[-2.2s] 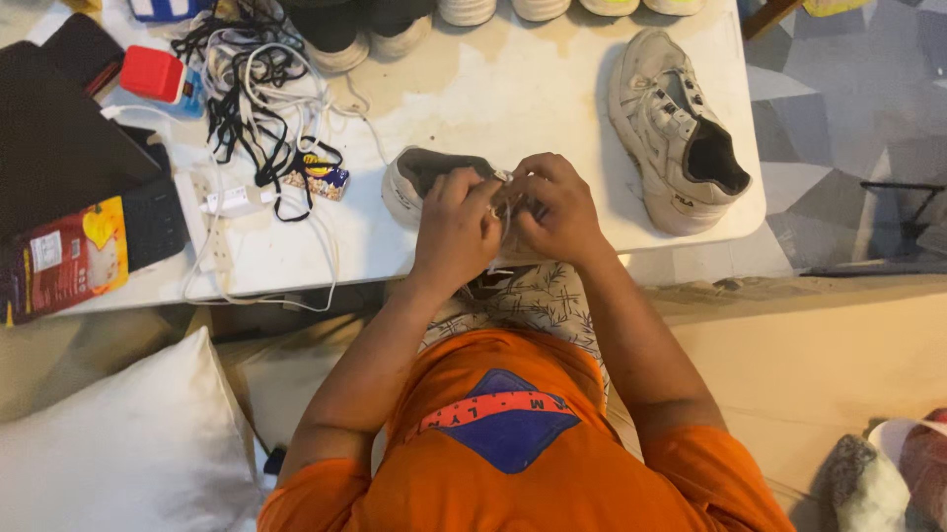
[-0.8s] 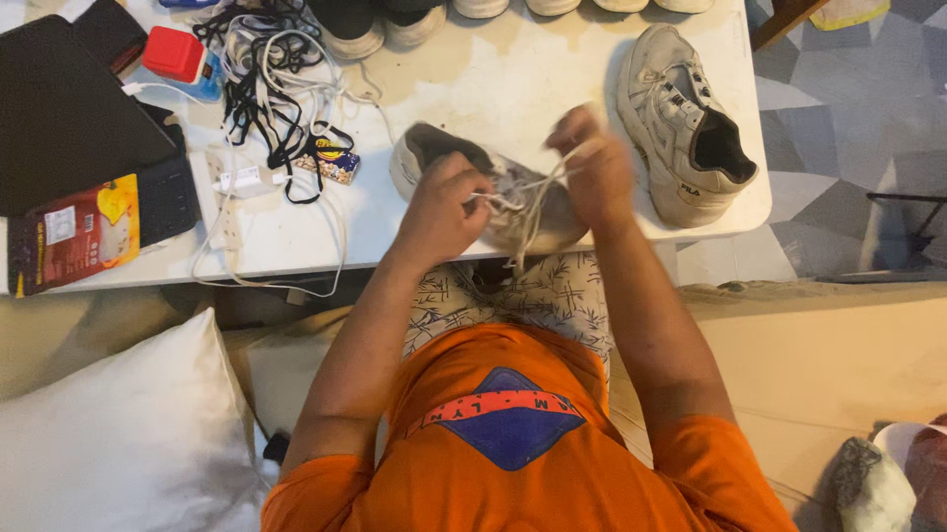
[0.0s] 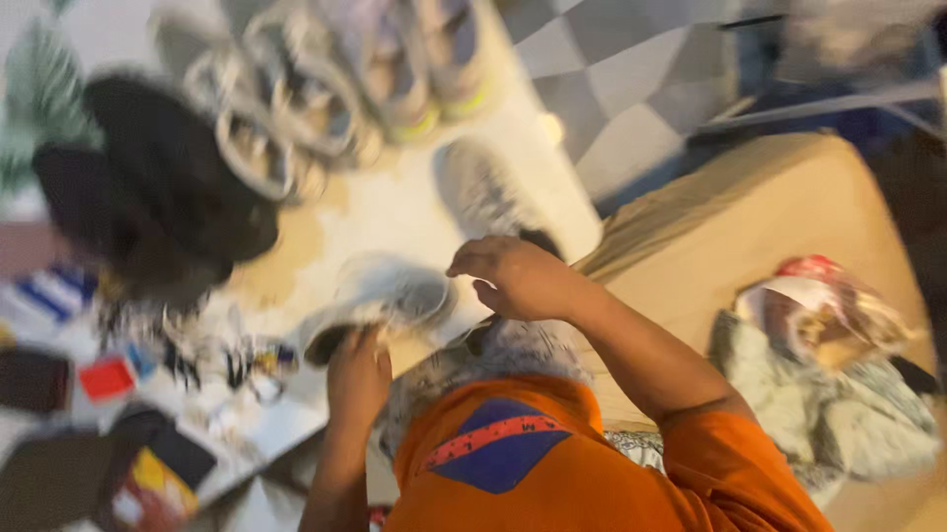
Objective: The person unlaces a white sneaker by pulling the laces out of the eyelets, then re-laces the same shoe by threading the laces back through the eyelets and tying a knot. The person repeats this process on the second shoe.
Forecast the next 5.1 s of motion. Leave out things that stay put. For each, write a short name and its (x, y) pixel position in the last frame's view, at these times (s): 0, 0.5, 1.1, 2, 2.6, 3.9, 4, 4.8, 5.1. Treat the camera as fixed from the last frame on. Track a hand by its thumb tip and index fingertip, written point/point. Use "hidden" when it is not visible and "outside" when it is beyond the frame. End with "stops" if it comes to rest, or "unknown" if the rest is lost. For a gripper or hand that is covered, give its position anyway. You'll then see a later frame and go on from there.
white sneaker: (385, 313) (402, 376) stops
left hand: (385, 351)/(381, 322) (561, 275)/(559, 245) (620, 225)/(618, 213) (638, 104)/(641, 97) (640, 119)/(646, 107) (658, 62)/(664, 52) (672, 48)/(677, 36) (689, 76)/(693, 66) (660, 90)/(660, 76)
right hand: (478, 295)/(454, 275) (670, 240)/(650, 225) (717, 217)/(698, 206) (728, 154)/(718, 140) (744, 133)/(751, 101) (741, 78)/(738, 47) (748, 70)/(746, 39) outside outside

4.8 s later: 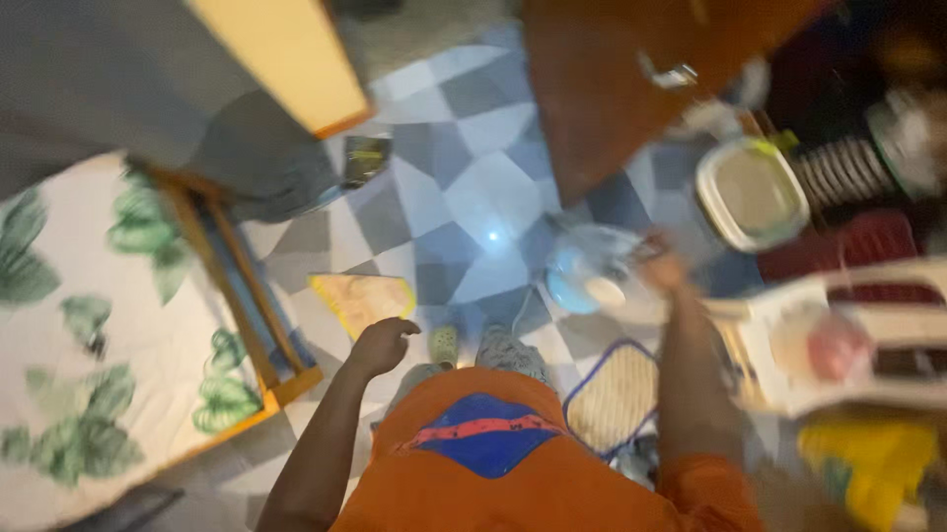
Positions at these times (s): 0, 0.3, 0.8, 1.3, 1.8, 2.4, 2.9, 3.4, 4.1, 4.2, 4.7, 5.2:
left hand: (402, 344)/(416, 332) (363, 355)/(375, 338) (360, 458)/(360, 432) outside outside outside outside outside outside outside outside outside
right hand: (646, 194)/(662, 171) (706, 134)/(730, 119) (480, 309)/(486, 289) (350, 498)/(328, 478) outside outside outside outside outside outside outside outside

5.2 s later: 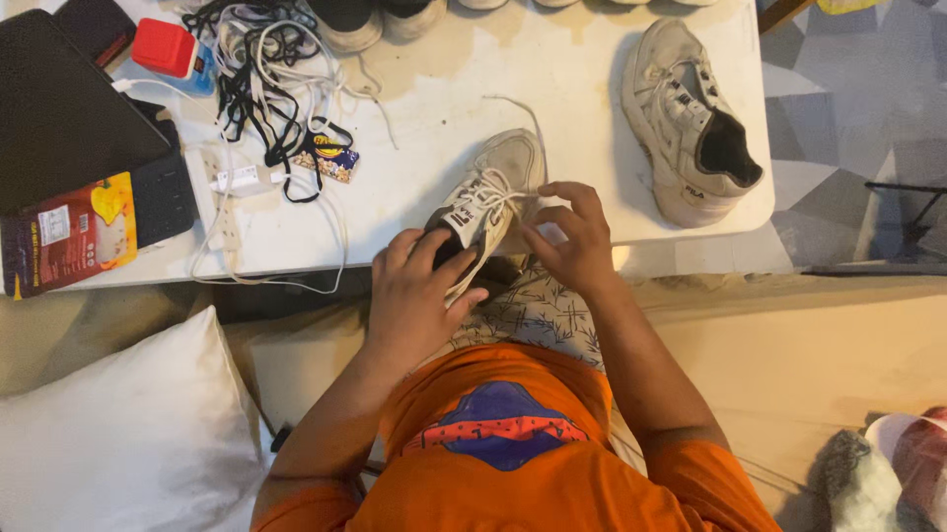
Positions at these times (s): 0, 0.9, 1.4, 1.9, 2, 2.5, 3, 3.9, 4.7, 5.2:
white sneaker: (476, 207) (467, 242) (458, 211) (456, 192) (455, 194) (457, 193) (460, 194) (439, 184) (456, 185) (450, 194)
white shoelace: (494, 194) (476, 250) (446, 216) (451, 213) (450, 214) (453, 213) (458, 214) (475, 207) (450, 235) (432, 238)
left hand: (479, 300)/(471, 254) (438, 266)/(457, 246) (440, 230)/(462, 192) (458, 234)/(449, 185) (461, 234)/(446, 185) (460, 238)/(450, 186) (467, 240)/(453, 186) (459, 227)/(450, 201) (421, 291)/(420, 288) (385, 285)/(373, 285)
right hand: (527, 230)/(539, 223) (500, 218)/(476, 192) (485, 238)/(474, 214) (477, 225)/(477, 206) (478, 231)/(472, 202) (481, 230)/(476, 208) (492, 227)/(490, 208) (562, 220)/(575, 178) (481, 216)/(478, 170) (467, 225)/(467, 181)

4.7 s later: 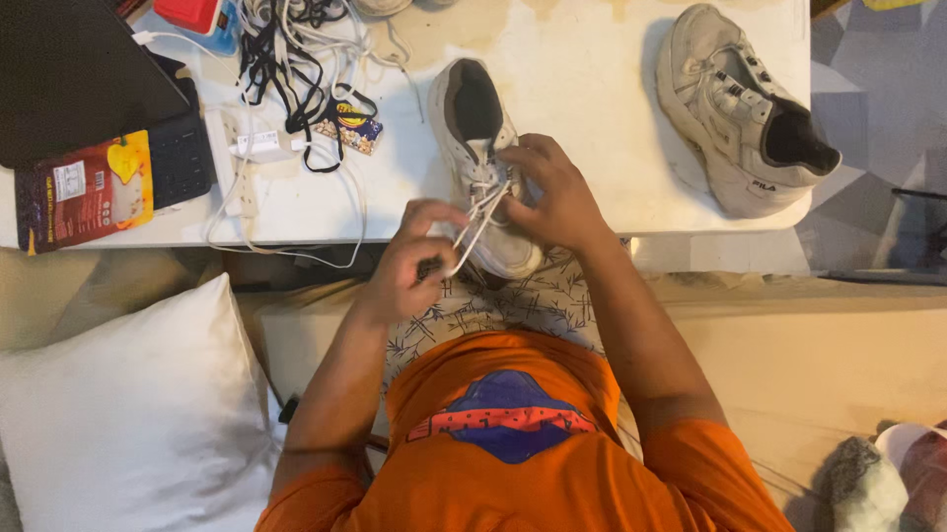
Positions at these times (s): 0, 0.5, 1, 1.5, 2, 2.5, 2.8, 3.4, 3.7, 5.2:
white sneaker: (482, 168) (476, 178) (484, 173) (483, 168) (487, 167) (485, 167) (483, 170) (476, 173) (470, 180) (490, 145)
white shoelace: (476, 219) (456, 222) (495, 200) (464, 227) (479, 220) (480, 231) (482, 231) (471, 234) (454, 245) (477, 212)
left hand: (442, 275)/(442, 271) (406, 267)/(393, 266) (494, 204)/(488, 197) (450, 274)/(457, 268) (485, 252)/(478, 247) (458, 203)/(472, 187) (462, 220)/(460, 214) (452, 283)/(448, 272) (433, 326)/(440, 290) (459, 249)/(460, 238)
right hand: (506, 203)/(506, 155) (491, 211)/(495, 165) (484, 213)/(496, 168) (490, 208)/(501, 161) (505, 196)/(487, 169) (500, 189)/(488, 167) (490, 185)/(483, 169) (484, 189)/(477, 170) (486, 190)/(474, 169) (515, 171)/(508, 150)

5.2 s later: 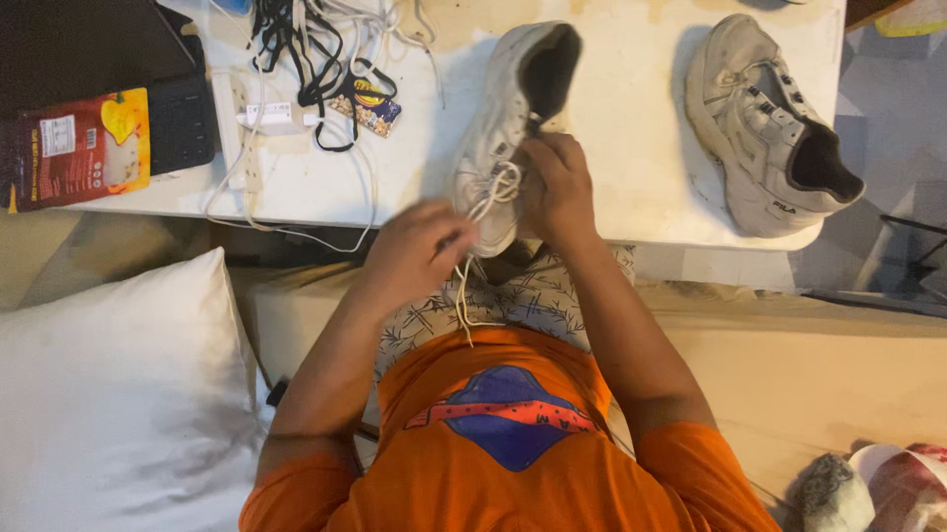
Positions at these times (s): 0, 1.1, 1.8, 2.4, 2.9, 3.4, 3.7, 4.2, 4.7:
white sneaker: (511, 136) (514, 133) (506, 137) (506, 138) (493, 128) (489, 120) (493, 119) (479, 103) (476, 105)
white shoelace: (488, 204) (473, 208) (508, 203) (504, 195) (495, 180) (491, 172) (499, 180) (504, 178) (483, 201)
left hand: (472, 240)/(473, 229) (473, 220)/(480, 161) (491, 209)/(489, 153) (505, 209)/(499, 151) (503, 200)/(488, 143) (503, 189)/(476, 128) (503, 192)/(484, 128) (491, 172)/(489, 147) (459, 281)/(463, 272)
right hand: (532, 165)/(529, 143) (486, 203)/(489, 179) (572, 338)/(586, 315) (619, 236)/(647, 222) (514, 207)/(511, 202) (511, 192)/(503, 177) (529, 224)/(520, 214) (546, 180)/(522, 161) (515, 147)/(499, 122)

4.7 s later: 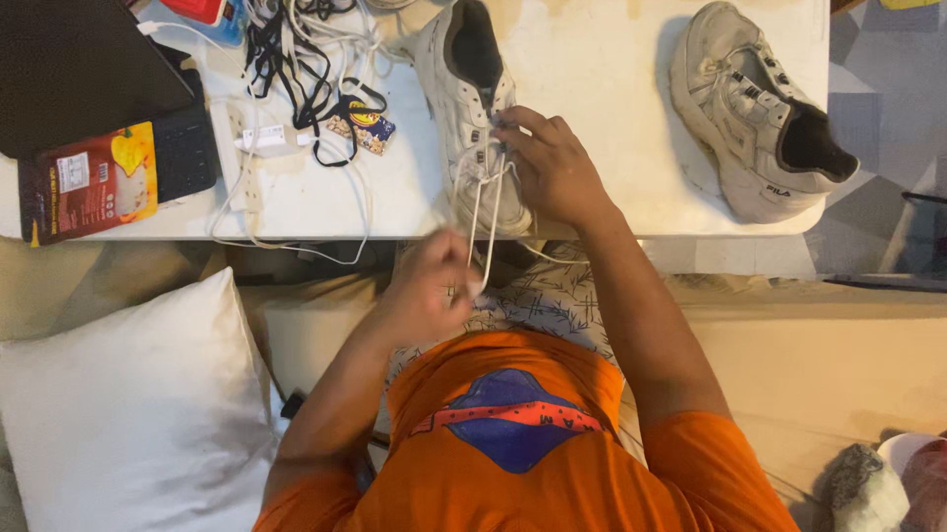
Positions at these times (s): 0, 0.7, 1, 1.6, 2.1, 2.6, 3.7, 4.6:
white sneaker: (473, 118) (488, 120) (493, 121) (488, 121) (488, 121) (494, 120) stops
white shoelace: (485, 214) (457, 187) (492, 207) (454, 184) (462, 211) (440, 271) (455, 212) (460, 273)
left hand: (466, 294)/(468, 286) (424, 249)/(421, 229) (489, 171)/(479, 166) (435, 265)/(444, 243) (472, 279)/(449, 272) (366, 425)/(358, 423) (456, 243)/(445, 244) (464, 275)/(461, 280)
right hand: (515, 157)/(497, 134) (498, 182)/(497, 132) (496, 183)/(507, 121) (496, 182)/(498, 128) (496, 174)/(481, 142) (507, 173)/(489, 139) (498, 172)/(485, 138) (499, 172)/(497, 156)

